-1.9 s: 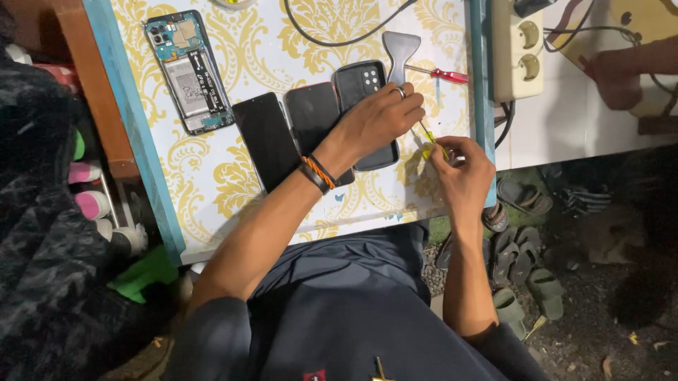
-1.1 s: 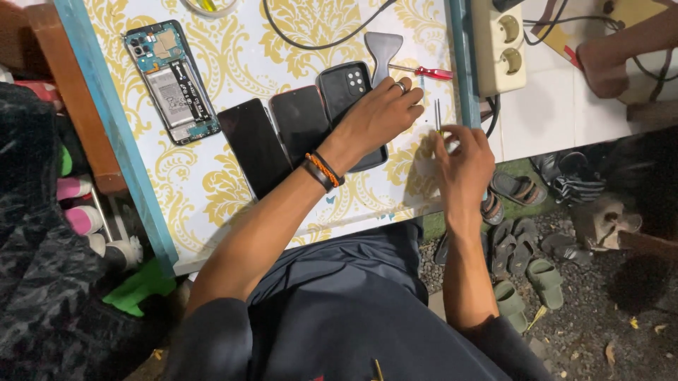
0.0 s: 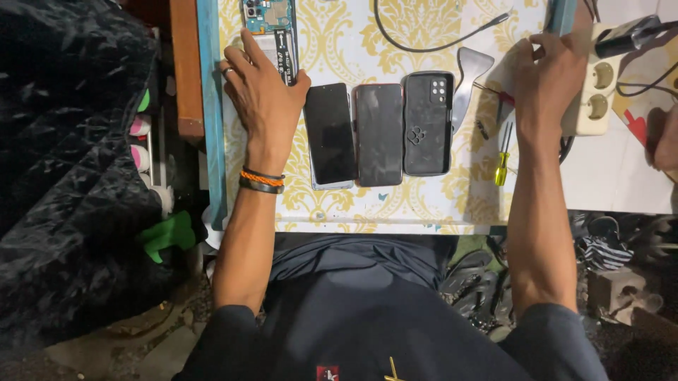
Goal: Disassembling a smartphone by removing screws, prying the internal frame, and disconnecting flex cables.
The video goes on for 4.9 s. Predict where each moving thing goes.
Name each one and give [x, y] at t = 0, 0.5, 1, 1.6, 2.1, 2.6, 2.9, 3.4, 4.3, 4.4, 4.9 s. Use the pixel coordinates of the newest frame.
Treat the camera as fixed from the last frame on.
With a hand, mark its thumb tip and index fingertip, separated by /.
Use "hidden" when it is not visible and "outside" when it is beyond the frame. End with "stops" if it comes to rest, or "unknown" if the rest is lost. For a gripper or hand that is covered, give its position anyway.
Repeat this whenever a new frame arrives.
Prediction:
opened phone with exposed battery and circuit board: [272, 37] [265, 67] [269, 141] [275, 166] [272, 171] [273, 165] stops
red-edged smartphone: [378, 133] [378, 133] [375, 137] [338, 29] [293, 20] [249, 12] stops
black phone screen panel: [331, 133] [331, 133] [331, 133] [331, 133] [331, 133] [331, 133] [326, 133] [321, 87] [305, 45] [303, 38] outside
left hand: [301, 69]/[241, 34] [295, 97]/[234, 59] [292, 168]/[237, 131] [296, 195]/[244, 156] [295, 198]/[244, 160] [294, 186]/[244, 158] [293, 185]/[245, 156] [292, 186]/[244, 157] [295, 191]/[245, 156] [296, 192]/[244, 156] [294, 185]/[245, 156]
right hand: [530, 41]/[531, 36] [400, 156]/[410, 151] [374, 169]/[358, 80] [369, 24]/[365, 12] unknown

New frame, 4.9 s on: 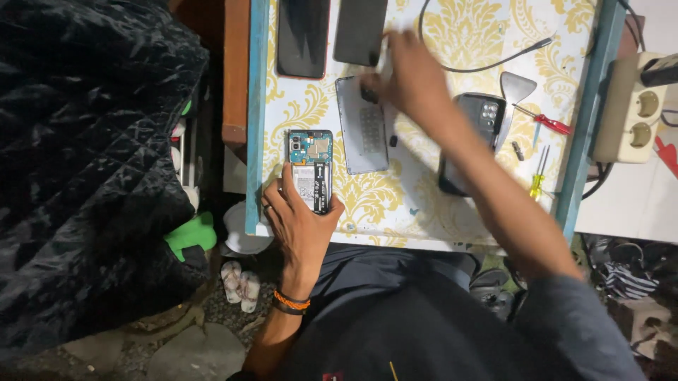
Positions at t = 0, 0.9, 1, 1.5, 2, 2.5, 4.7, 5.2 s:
light gray phone back cover: [362, 125] [443, 60] [440, 55] [395, 86] [427, 35] [462, 52] stops
black charging cable: [468, 70] [468, 70] [468, 70] [468, 70] [468, 70] [468, 70] [517, 50] [627, 110]
right hand: [363, 80]/[383, 43] [416, 69]/[458, 31] [411, 59]/[451, 16] [367, 102]/[386, 52] [399, 43]/[434, 14] [453, 42]/[495, 23] [522, 57]/[515, 59] unknown

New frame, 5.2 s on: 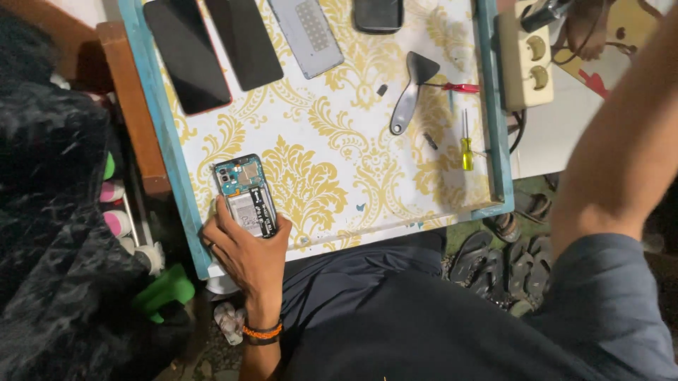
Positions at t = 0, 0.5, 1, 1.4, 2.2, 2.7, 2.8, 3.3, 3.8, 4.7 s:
opened phone with exposed battery and circuit board: [246, 198] [246, 201] [261, 197] [323, 168] [368, 160] [361, 156] [353, 156] stops
black charging cable: [512, 60] [591, 74] [549, 101] [549, 101] [549, 101] [549, 101] [549, 101] [549, 101] [549, 101] hidden
black plastic phone midframe: hidden hidden hidden hidden [319, 169] [303, 168] [303, 169] [271, 169] [270, 172] [249, 171]
small black phone component: [381, 90] [381, 90] [381, 90] [381, 90] [381, 90] [381, 90] [381, 90] [381, 90] [377, 94] [336, 172]
left hand: [274, 214]/[219, 199] [273, 219]/[217, 203] [286, 217]/[232, 194] [343, 197]/[295, 159] [331, 194]/[300, 161] [310, 193]/[268, 162] [297, 191]/[260, 164] [253, 193]/[246, 172] [265, 189]/[246, 169] [237, 201]/[248, 182]

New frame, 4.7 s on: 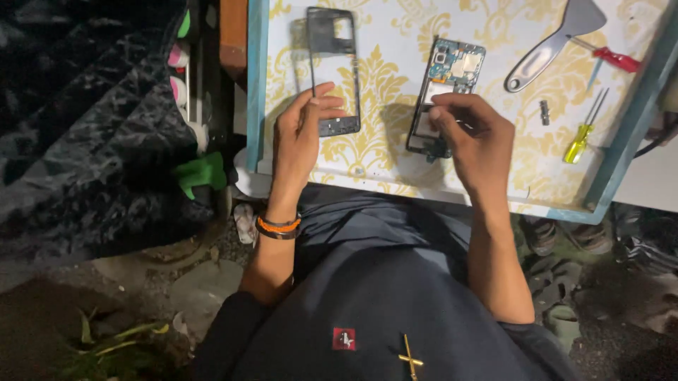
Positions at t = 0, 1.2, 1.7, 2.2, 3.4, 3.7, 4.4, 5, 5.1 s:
black plastic phone midframe: [334, 72] [334, 96] [333, 91] stops
small black phone component: [430, 106] [361, 146] [349, 143] [349, 137] [335, 133] stops
left hand: [312, 101]/[329, 84] [319, 149]/[317, 123] [346, 144]/[346, 123] [342, 136]/[343, 124] [323, 138]/[322, 118] [326, 138]/[325, 122] [324, 136]/[327, 127] [329, 135]/[329, 123] [330, 136]/[329, 122]
right hand: [431, 111]/[437, 99] [368, 145]/[368, 146] [352, 142]/[350, 133] [349, 149]/[355, 134] [343, 140]/[343, 124] [342, 135]/[340, 123] [347, 136]/[346, 128] stops

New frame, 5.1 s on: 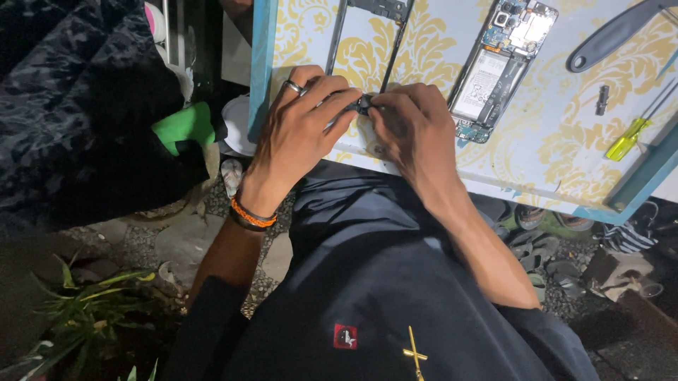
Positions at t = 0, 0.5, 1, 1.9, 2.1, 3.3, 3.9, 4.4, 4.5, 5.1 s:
black plastic phone midframe: [368, 50] [368, 49] [370, 47] [371, 49] [372, 50] [373, 50] [336, 37] [326, 25] stops
left hand: [355, 108]/[356, 92] [358, 107]/[359, 90] [363, 95]/[363, 92] [356, 104]/[354, 89] [356, 105]/[353, 91] [361, 106]/[363, 87] [335, 103]/[335, 86] [356, 96]/[327, 45] [378, 102]/[356, 51] [480, 135]/[492, 84]
right hand: [371, 108]/[375, 98] [373, 105]/[376, 100] [379, 105]/[379, 101] [381, 105]/[383, 105] [380, 106]/[380, 103] [414, 124]/[407, 114] [509, 147]/[497, 140] [537, 150]/[519, 140] [541, 141]/[529, 131] [512, 135]/[529, 110]

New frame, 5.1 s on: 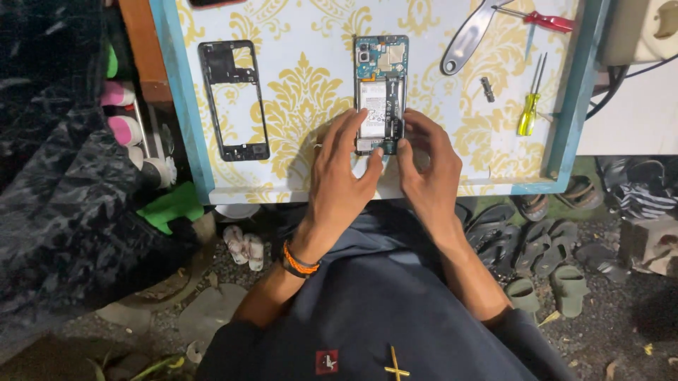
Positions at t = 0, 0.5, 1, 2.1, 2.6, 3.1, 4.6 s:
yellow-handled screwdriver: [532, 99] [532, 99] [532, 99] [542, 94] [546, 101] [534, 107] [530, 84]
left hand: [377, 147]/[365, 105] [349, 43]/[363, 29] [344, 30]/[350, 24] [154, 208]/[163, 193] [261, 251]/[257, 257] [260, 237]/[265, 238] [285, 234]/[281, 239]
right hand: [406, 141]/[408, 116] [407, 136]/[410, 116] [408, 134]/[410, 115] [540, 118]/[546, 106] [545, 114]/[556, 102] [540, 123]/[549, 109] [497, 102]/[505, 100]

